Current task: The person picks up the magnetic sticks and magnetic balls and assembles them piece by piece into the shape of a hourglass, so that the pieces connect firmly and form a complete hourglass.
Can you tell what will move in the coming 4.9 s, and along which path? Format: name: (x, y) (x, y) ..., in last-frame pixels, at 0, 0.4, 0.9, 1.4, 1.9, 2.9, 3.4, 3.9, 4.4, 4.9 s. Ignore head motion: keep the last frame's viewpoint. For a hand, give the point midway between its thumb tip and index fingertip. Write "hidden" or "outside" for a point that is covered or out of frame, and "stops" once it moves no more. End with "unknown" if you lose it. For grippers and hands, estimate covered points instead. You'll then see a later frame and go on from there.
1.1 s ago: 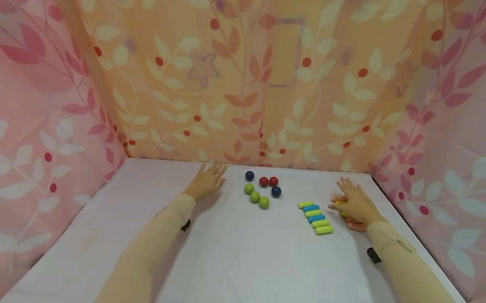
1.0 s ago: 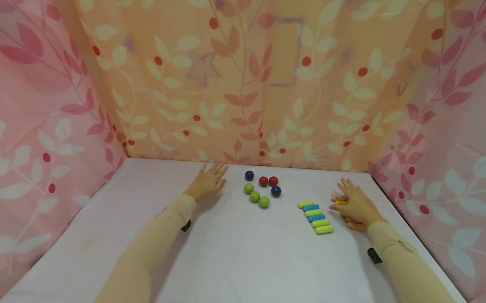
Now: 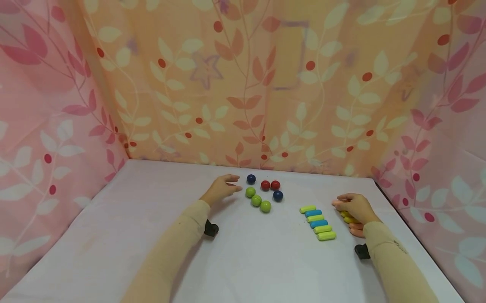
green magnetic ball: (251, 193) (251, 193) (251, 193) (251, 193) (247, 192) (242, 210) (248, 215) (249, 216) (248, 213) (245, 212)
pink curved magnetic stick: (341, 203) (337, 201) (336, 196) (317, 198) (298, 201) (274, 214) (270, 216) (265, 218) (263, 214) (260, 211)
left hand: (239, 184) (244, 187) (248, 187) (252, 190) (249, 191) (242, 209) (248, 214) (249, 214) (247, 212) (244, 212)
right hand: (336, 202) (333, 200) (330, 192) (314, 195) (292, 196) (269, 209) (265, 212) stops

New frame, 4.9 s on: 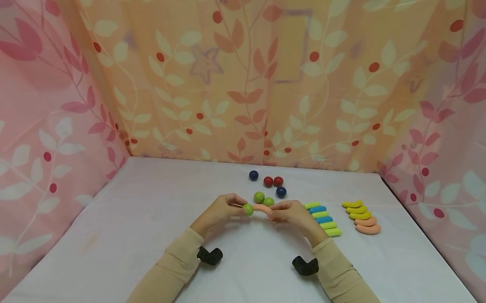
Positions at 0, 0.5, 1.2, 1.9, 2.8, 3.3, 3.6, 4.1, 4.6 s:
green magnetic ball: (248, 210) (244, 225) (242, 229) (241, 223) (242, 223) (242, 226) (243, 230) stops
green magnetic ball: (269, 203) (269, 203) (269, 203) (268, 203) (269, 206) (266, 208) stops
pink curved magnetic stick: (263, 209) (259, 219) (255, 216) (251, 207) (249, 206) (250, 209) (250, 212) stops
left hand: (246, 210) (249, 216) (250, 219) (247, 212) (245, 211) (246, 214) (247, 216) stops
right hand: (267, 212) (264, 219) (271, 208) (271, 202) (267, 205) (263, 208) (262, 210) (262, 213) (268, 208)

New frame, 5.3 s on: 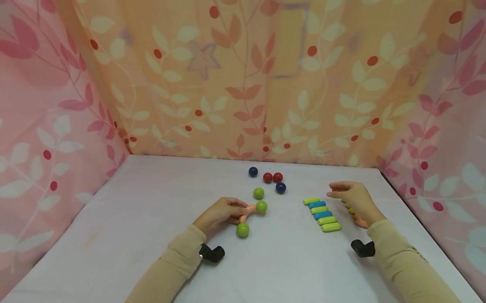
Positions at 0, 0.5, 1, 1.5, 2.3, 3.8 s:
yellow curved magnetic stick: (351, 199) (351, 199) (351, 199) (350, 196) (338, 185) (283, 206)
right hand: (328, 188) (339, 187) (349, 190) (351, 196) (336, 186) (282, 206)

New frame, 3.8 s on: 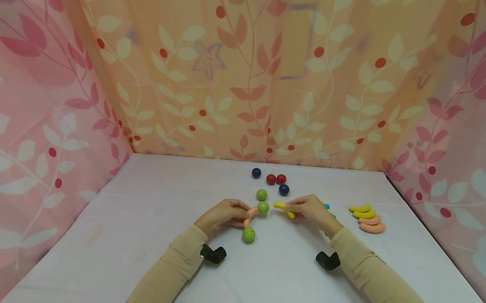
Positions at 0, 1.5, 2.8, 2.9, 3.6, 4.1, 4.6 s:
green magnetic ball: (249, 235) (252, 243) (260, 253) (260, 253) (261, 253) (260, 248) (264, 245)
green magnetic ball: (264, 208) (252, 213) (246, 223) (245, 224) (242, 224) stops
pink curved magnetic stick: (250, 215) (243, 229) (245, 242) (245, 242) (244, 243) (243, 240) (245, 238)
yellow curved magnetic stick: (286, 208) (267, 207) (259, 211) (257, 211) (253, 211) (249, 208) (248, 207)
right hand: (285, 208) (270, 209) (263, 210) (262, 210) (269, 198) (263, 191) (264, 195)

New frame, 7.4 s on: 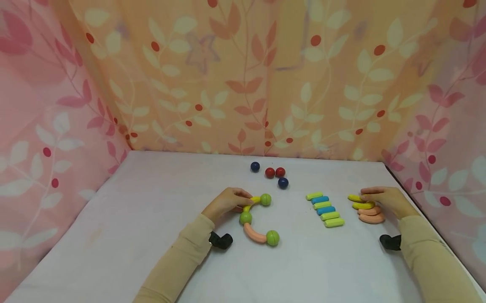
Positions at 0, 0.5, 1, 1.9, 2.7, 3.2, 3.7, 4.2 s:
green magnetic ball: (273, 238) (272, 238) (273, 238) (272, 237) (269, 236) (272, 235) (281, 220) (277, 208)
green magnetic ball: (245, 218) (246, 218) (245, 219) (244, 219) (242, 219) (241, 220) (254, 234) (263, 233)
green magnetic ball: (266, 199) (266, 200) (265, 200) (263, 198) (260, 199) (257, 199) (246, 206) (245, 208)
pink curved magnetic stick: (254, 234) (253, 235) (254, 234) (253, 234) (250, 234) (252, 235) (271, 235) (277, 226)
yellow curved magnetic stick: (251, 203) (251, 202) (250, 203) (249, 202) (246, 202) (244, 204) (242, 221) (247, 225)
yellow curved magnetic stick: (358, 199) (355, 194) (335, 184) (282, 203) (276, 201) (272, 200) (259, 196) (258, 198)
right hand: (362, 195) (353, 195) (334, 183) (281, 201) (282, 214) (270, 230) (280, 219) (275, 209)

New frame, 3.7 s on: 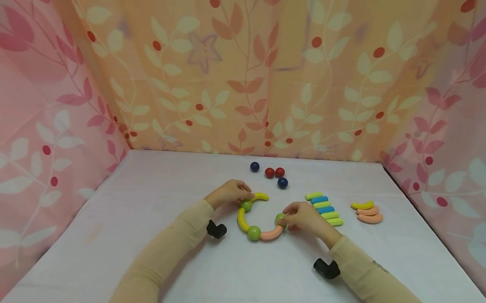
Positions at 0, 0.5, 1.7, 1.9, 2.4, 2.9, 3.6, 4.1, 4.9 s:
green magnetic ball: (281, 220) (277, 208) (266, 199) (265, 196) stops
green magnetic ball: (254, 233) (263, 232) (275, 225) (276, 221) stops
pink curved magnetic stick: (271, 235) (277, 226) (278, 210) (277, 206) stops
yellow curved magnetic stick: (242, 221) (247, 225) (256, 227) (259, 224) stops
lime straight magnetic stick: (314, 196) (314, 196) (314, 196) (314, 196) (314, 196) (314, 196) (313, 196) (310, 193) (294, 183)
right hand: (280, 219) (275, 209) (274, 205) (274, 201) (278, 196) (316, 186) (317, 192) (314, 193) (294, 184)

